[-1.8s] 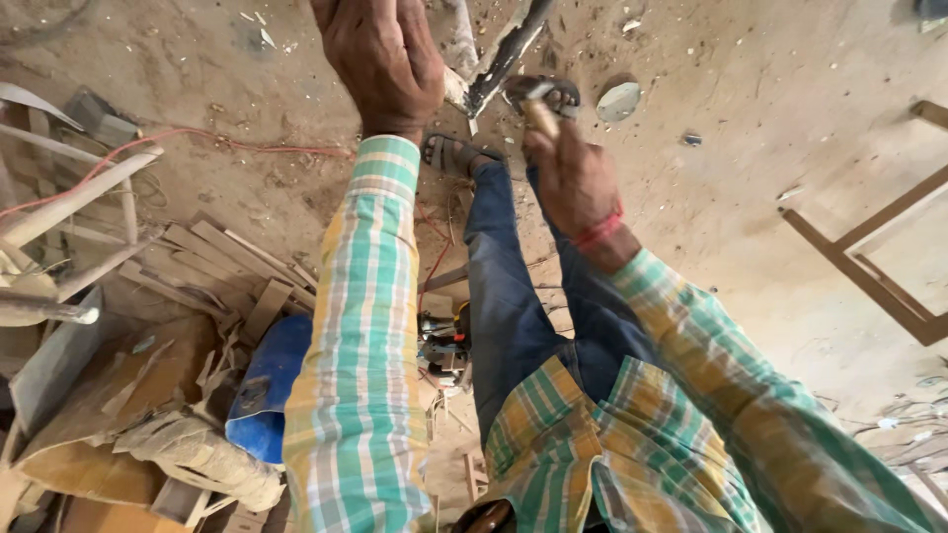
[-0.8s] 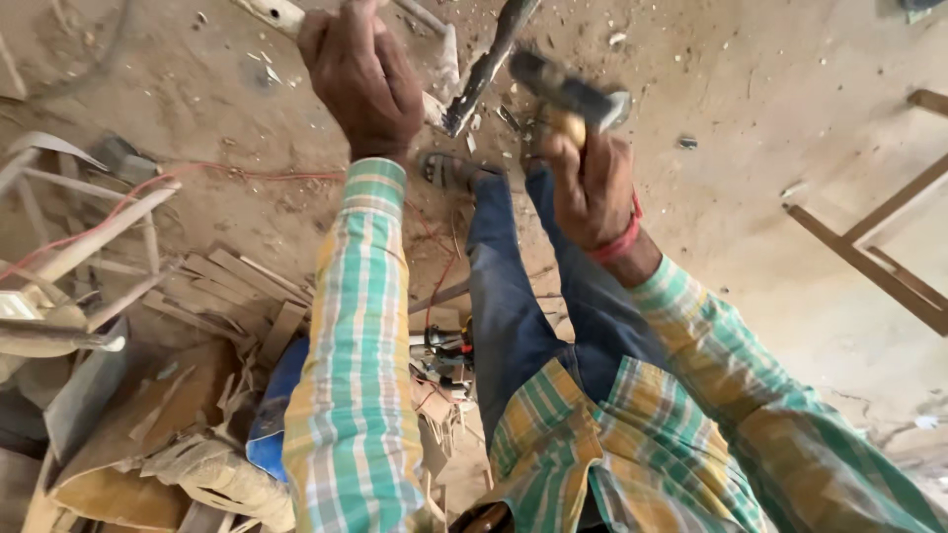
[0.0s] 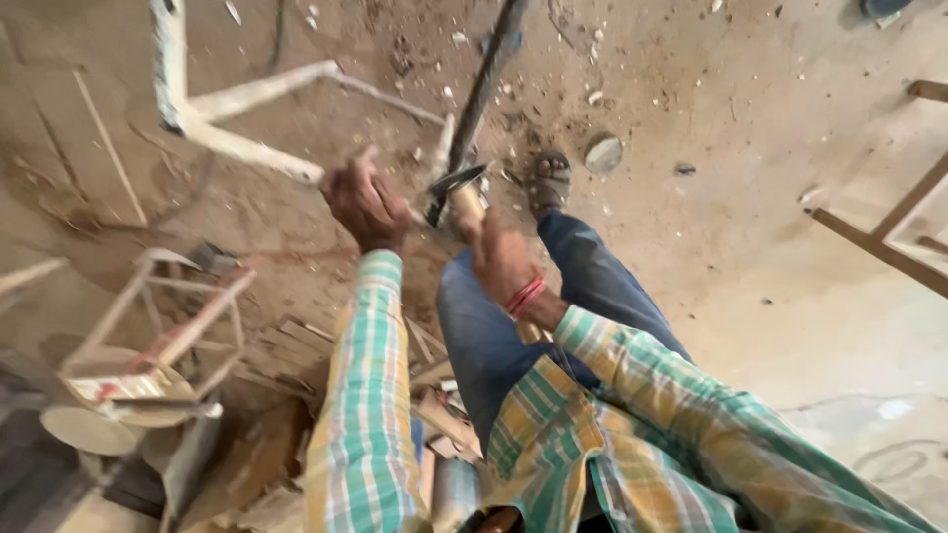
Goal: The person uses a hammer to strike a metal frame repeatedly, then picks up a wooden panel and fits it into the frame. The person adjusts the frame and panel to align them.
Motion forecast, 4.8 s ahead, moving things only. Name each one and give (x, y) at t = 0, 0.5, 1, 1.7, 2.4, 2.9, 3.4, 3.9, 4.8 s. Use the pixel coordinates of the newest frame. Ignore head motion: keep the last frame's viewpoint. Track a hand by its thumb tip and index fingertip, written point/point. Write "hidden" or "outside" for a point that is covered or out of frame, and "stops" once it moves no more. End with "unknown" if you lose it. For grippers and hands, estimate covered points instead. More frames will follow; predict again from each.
hammer with wooden handle: (465, 201) outside (473, 184) (456, 215) (500, 448) (480, 368) (448, 281) (442, 326) (462, 328)
metal tube frame with chipped white paint: (304, 169) (320, 171) (376, 190) (342, 186) (360, 167) (378, 179) (374, 180) (376, 174) (382, 172)
left hand: (378, 166)/(377, 146) (411, 173)/(397, 145) (299, 130)/(275, 84) (238, 58)/(242, 69) (242, 53)/(219, 33) (255, 63)/(236, 55) (248, 61)/(226, 46) (245, 57)/(221, 43) (255, 56)/(232, 51)
right hand: (469, 214)/(486, 195) outside (459, 203)/(476, 216) (468, 210)/(478, 216) (451, 399)/(458, 387) (439, 352)/(438, 348) (445, 314)/(454, 306) (417, 316)/(416, 310) (435, 318)/(436, 314)

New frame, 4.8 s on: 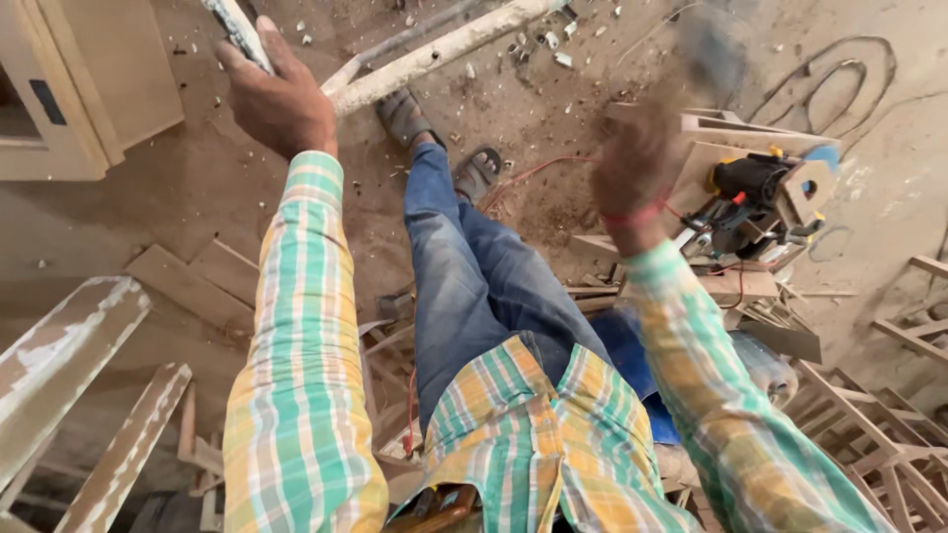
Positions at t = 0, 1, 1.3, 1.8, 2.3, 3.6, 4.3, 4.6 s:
hammer with wooden handle: (681, 86) (564, 39) (704, 131) (642, 102) (573, 62) (664, 50) (673, 14) (586, 29)
metal tube frame with chipped white paint: (452, 47) (450, 46) (451, 46) (451, 42) (456, 39) (459, 30) (464, 23) (470, 17)
left hand: (265, 25)/(248, 46) (269, 19)/(251, 36) (272, 25)/(252, 42) (271, 22)/(253, 41) (269, 18)/(253, 39) (283, 16)/(258, 28) (298, 4)/(264, 3) outside
right hand: (639, 103)/(633, 107) (566, 95)/(569, 104) (620, 162)/(598, 156) (600, 138)/(590, 143) (580, 133)/(590, 126) (625, 99)/(616, 98) (613, 111)/(592, 124) (587, 115)/(578, 134)

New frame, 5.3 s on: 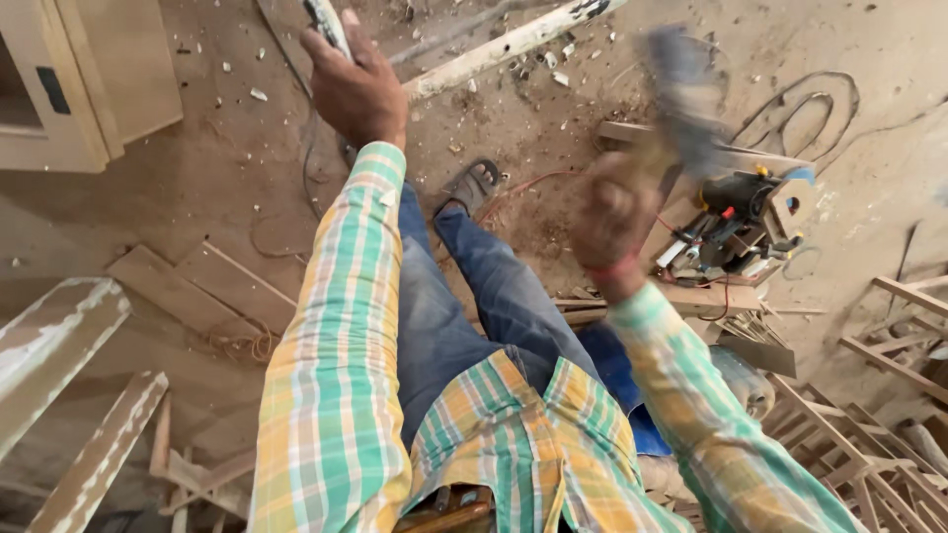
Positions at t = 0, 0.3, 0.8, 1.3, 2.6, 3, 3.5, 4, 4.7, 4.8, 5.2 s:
hammer with wooden handle: (664, 136) (665, 55) (755, 101) (583, 101) (680, 147) (857, 174) (830, 86) (780, 57) (816, 134) (624, 64) (800, 77)
metal tube frame with chipped white paint: (504, 46) (515, 45) (515, 43) (479, 53) (515, 36) (519, 37) (535, 29) (522, 38) (520, 38) (522, 36) (531, 31)
left hand: (346, 17)/(329, 36) (349, 14)/(332, 39) (347, 24)/(330, 44) (335, 34)/(301, 49) (354, 17)/(339, 36) (359, 15)/(331, 26) (367, 9)/(339, 19) (368, 12)/(348, 27) (370, 9)/(354, 30) stops
right hand: (607, 173)/(598, 169) (628, 153)/(606, 162) (656, 161)/(624, 168) (589, 154)/(591, 161) (615, 160)/(616, 156) (742, 198)/(724, 191) (714, 169)/(679, 179) (698, 154)/(663, 166) (681, 159)/(661, 171) (631, 128)/(628, 145) (714, 147)/(685, 157)

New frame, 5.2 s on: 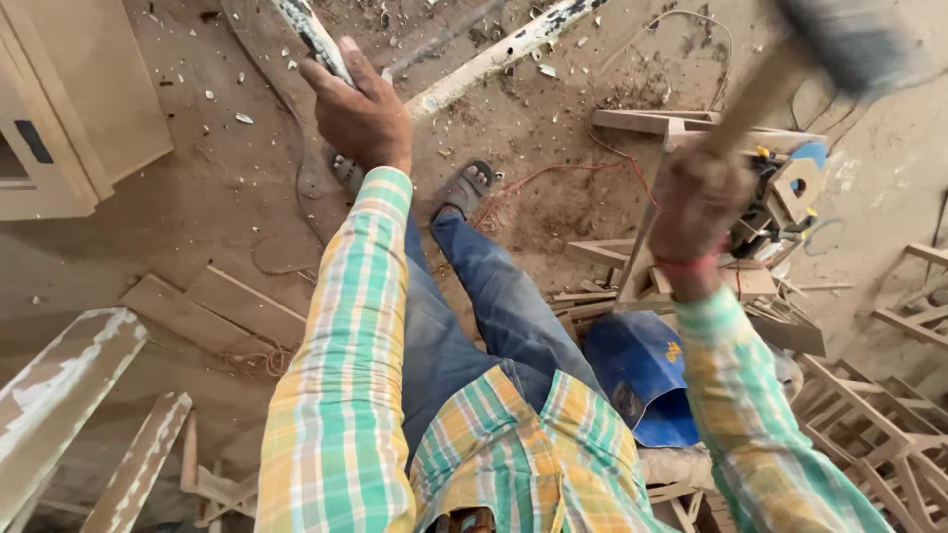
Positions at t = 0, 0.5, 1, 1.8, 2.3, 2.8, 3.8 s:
hammer with wooden handle: (770, 86) (767, 76) (693, 73) (573, 83) (556, 102) (624, 67) (744, 149)
metal tube frame with chipped white paint: (504, 53) (501, 53) (497, 54) (492, 49) (498, 43) (503, 39) (520, 31)
left hand: (346, 46)/(333, 64) (347, 43)/(330, 58) (349, 43)/(333, 59) (346, 38)/(325, 41) (352, 39)/(330, 41) (353, 32)/(338, 43) (371, 23)/(355, 30)
right hand: (690, 161)/(665, 169) (684, 152)/(661, 168) (663, 153)/(640, 170) (580, 164)/(579, 182) (573, 178)/(574, 182) (609, 176)/(602, 187) (636, 180)/(625, 175)

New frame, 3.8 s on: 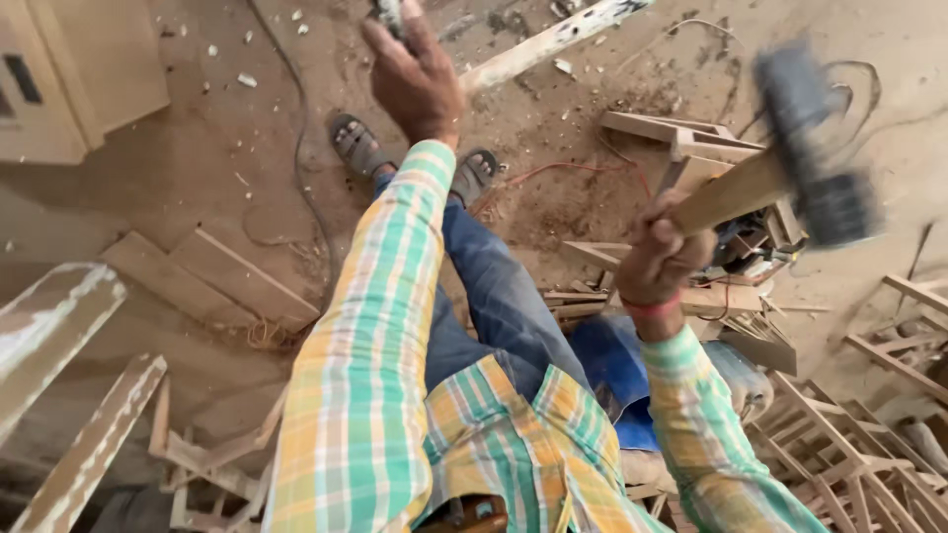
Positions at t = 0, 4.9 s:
hammer with wooden handle: (748, 181) (556, 149)
right hand: (647, 197)/(636, 191) (566, 216)/(572, 223)

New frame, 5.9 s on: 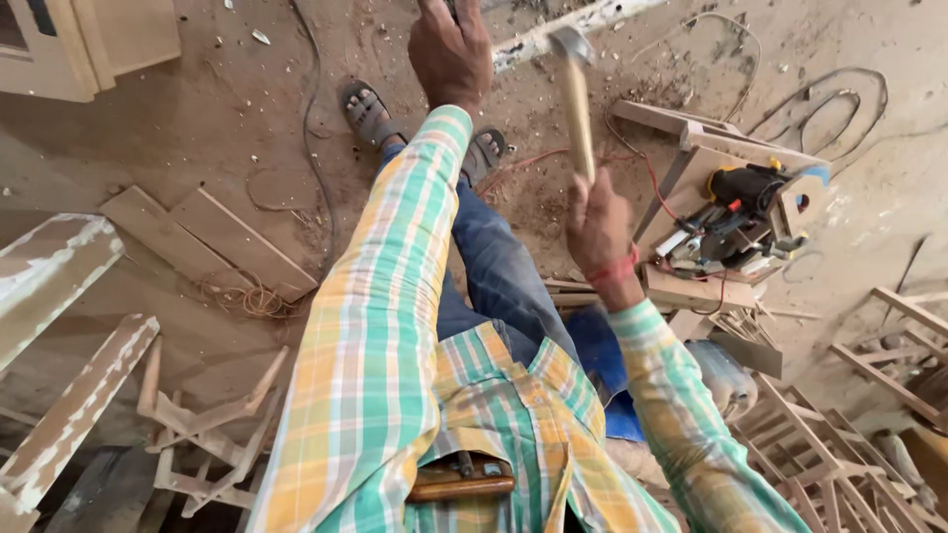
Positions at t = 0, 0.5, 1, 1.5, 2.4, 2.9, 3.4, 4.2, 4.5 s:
hammer with wooden handle: (575, 104) (575, 106) (572, 122) (564, 126) (637, 163) (571, 127) (587, 92) (608, 109) (583, 125)
left hand: outside outside outside outside (449, 7)/outside (443, 5)/outside (443, 2)/outside (436, 2)/outside (434, 4)/(419, 6)
right hand: (584, 183)/(587, 178) (586, 188)/(591, 189) (583, 191)/(587, 201) (573, 189)/(579, 199) (595, 206)/(587, 209) (584, 195)/(586, 203) (582, 187)/(579, 191) (610, 192)/(602, 208) (590, 199)/(588, 208)

